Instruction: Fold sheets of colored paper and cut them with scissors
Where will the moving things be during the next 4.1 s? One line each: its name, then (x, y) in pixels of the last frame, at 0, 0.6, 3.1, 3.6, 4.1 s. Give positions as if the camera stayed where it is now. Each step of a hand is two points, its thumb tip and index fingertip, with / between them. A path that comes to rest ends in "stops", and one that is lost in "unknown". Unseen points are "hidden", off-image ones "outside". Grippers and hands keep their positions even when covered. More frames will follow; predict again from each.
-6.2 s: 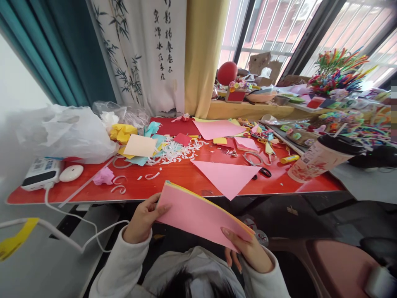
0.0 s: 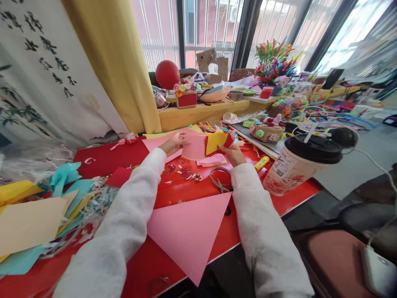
stack of small yellow and red paper squares: (218, 142) (211, 150) (225, 145) (219, 153) (217, 155)
left hand: (191, 143)/(190, 134) (189, 151)/(192, 142) unknown
right hand: (219, 145)/(216, 141) (212, 155)/(212, 145) (223, 146)/(224, 142) (218, 156)/(218, 148) (218, 157)/(216, 149)

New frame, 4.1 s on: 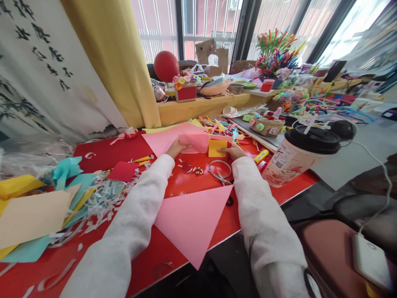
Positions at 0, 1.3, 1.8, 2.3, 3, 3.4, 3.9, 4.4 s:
stack of small pink paper squares: (194, 142) (191, 137) (191, 140) (191, 141) (191, 140) (191, 141) (192, 141) (194, 154)
stack of small yellow and red paper squares: (218, 148) (222, 137) (218, 143) (216, 144) (215, 143) (215, 144) (219, 141) (218, 144)
left hand: (192, 146)/(189, 137) (191, 139)/(188, 136) (191, 145)/(187, 135) (190, 142)/(183, 134) (187, 143)/(186, 127) (187, 144)/(186, 131) (187, 144)/(187, 131) (189, 154)/(188, 143)
right hand: (218, 151)/(216, 142) (219, 140)/(221, 131) (218, 145)/(219, 137) (214, 146)/(215, 138) (214, 145)/(215, 137) (214, 145)/(215, 137) (216, 143)/(219, 134) unknown

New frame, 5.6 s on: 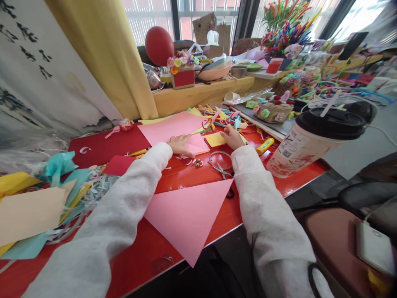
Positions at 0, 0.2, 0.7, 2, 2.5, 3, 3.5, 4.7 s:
large dark red paper sheet: (105, 146) (105, 146) (105, 146) (107, 138) (111, 131) (104, 117) (106, 144) (106, 144)
left hand: (195, 157)/(192, 134) (196, 158)/(193, 134) (170, 150)/(169, 138) (118, 149)/(124, 144) (101, 141)/(113, 136) (86, 134)/(90, 120) unknown

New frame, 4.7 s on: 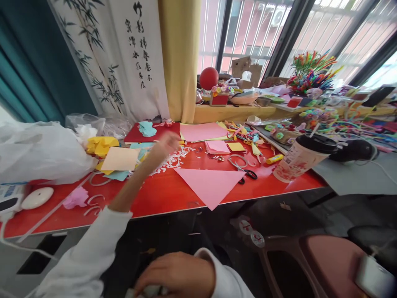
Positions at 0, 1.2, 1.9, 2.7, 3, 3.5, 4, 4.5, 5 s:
large creased pink paper sheet: (211, 184) (204, 202) (208, 202) (195, 188) (194, 188) (197, 190) (194, 187) (191, 190) (190, 189)
left hand: (192, 168)/(192, 157) (169, 202)/(175, 198) (179, 214)/(179, 193) (163, 193)/(164, 189) (170, 203)/(180, 189) (168, 219)/(181, 200) (166, 198)/(163, 207) (168, 187)/(166, 184) (170, 194)/(172, 187)
right hand: outside (216, 208)/(220, 222) (223, 209)/(220, 209) (219, 201)/(225, 215) (220, 196)/(231, 208) (237, 202)/(221, 191) (227, 190)/(231, 180) (193, 212)/(190, 194) (199, 199)/(193, 190)

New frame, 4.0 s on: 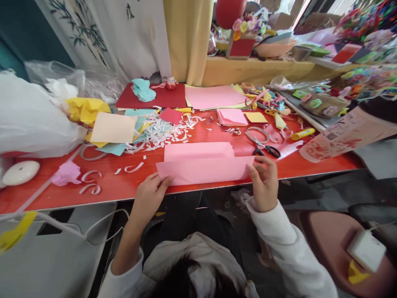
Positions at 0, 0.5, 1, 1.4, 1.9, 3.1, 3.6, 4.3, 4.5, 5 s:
large creased pink paper sheet: (203, 165) (198, 165) (197, 158) (197, 156) (196, 153) (195, 150) (193, 153) (195, 154) (195, 154) (194, 147)
left hand: (172, 178)/(168, 188) (173, 166)/(169, 161) (176, 173)/(178, 165) (196, 189)/(203, 174) (192, 182)/(201, 170) (186, 176)/(187, 158) (173, 160)/(173, 151) (173, 159)/(172, 150) (172, 157)/(171, 153) (182, 172)/(190, 162)
right hand: (248, 171)/(256, 159) (203, 194)/(199, 174) (210, 180)/(203, 169) (210, 181)/(205, 169) (210, 184)/(205, 173) (204, 184)/(201, 171) (208, 177)/(202, 172) (202, 177)/(195, 168) stops

